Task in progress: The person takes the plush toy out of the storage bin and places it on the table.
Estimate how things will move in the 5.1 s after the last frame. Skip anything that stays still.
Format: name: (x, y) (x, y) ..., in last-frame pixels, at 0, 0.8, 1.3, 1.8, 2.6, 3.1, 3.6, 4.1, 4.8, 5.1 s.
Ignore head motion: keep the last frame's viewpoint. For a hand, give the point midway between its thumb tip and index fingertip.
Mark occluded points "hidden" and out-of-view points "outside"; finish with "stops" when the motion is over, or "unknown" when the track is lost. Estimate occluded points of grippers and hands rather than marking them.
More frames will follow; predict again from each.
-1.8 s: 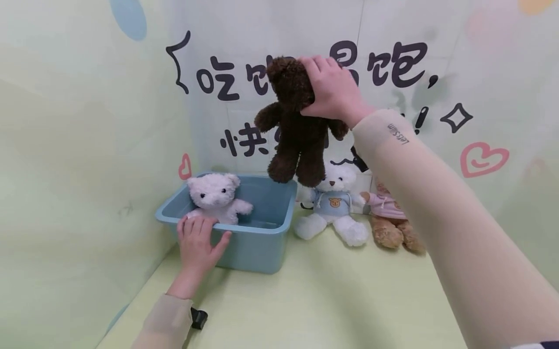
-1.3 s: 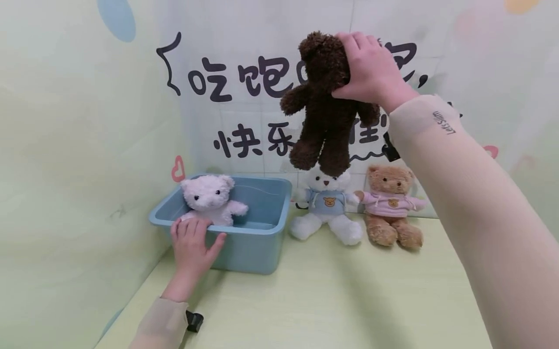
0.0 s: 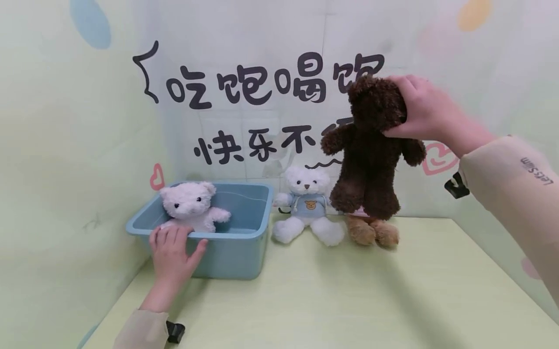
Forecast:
dark brown teddy bear: (371, 153) (393, 198) (397, 227) (394, 249) (392, 258) (391, 255) (390, 251) (389, 251) (390, 251) (383, 249)
right hand: (376, 107) (387, 156) (388, 188) (381, 218) (382, 229) (374, 214) (365, 207) (365, 207) (364, 200) (357, 188)

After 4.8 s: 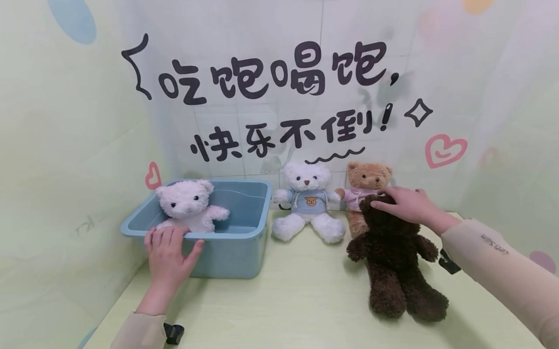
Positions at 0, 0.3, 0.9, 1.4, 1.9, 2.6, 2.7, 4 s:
left hand: (187, 236) (187, 236) (184, 234) (183, 240) (182, 250) stops
right hand: (366, 197) (359, 184) (332, 158) (307, 153) (280, 152) (224, 162) (213, 165) (169, 194)

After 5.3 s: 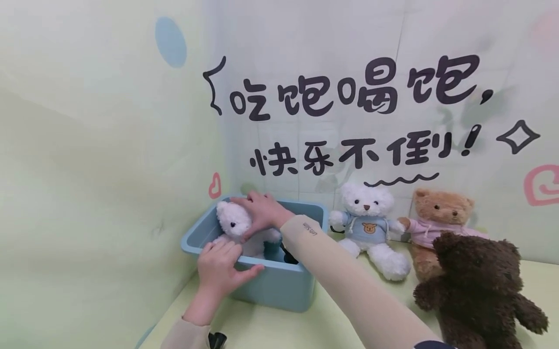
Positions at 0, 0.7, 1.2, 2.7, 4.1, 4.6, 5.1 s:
plain white teddy bear: (247, 238) (248, 237) (248, 234) (251, 185) (357, 200) (374, 224) (374, 262)
right hand: (228, 218) (231, 221) (232, 214) (239, 154) (351, 149) (363, 179) (355, 215)

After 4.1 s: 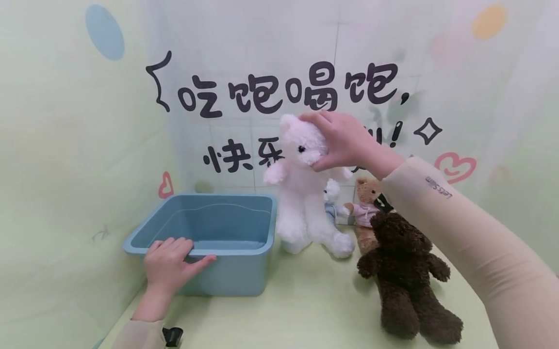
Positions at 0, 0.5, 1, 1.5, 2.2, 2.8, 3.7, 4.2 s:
plain white teddy bear: (306, 187) (320, 209) (323, 242) (325, 263) (325, 272) stops
right hand: (299, 143) (310, 170) (306, 203) (303, 224) (306, 239) (297, 234) (308, 205) (335, 198)

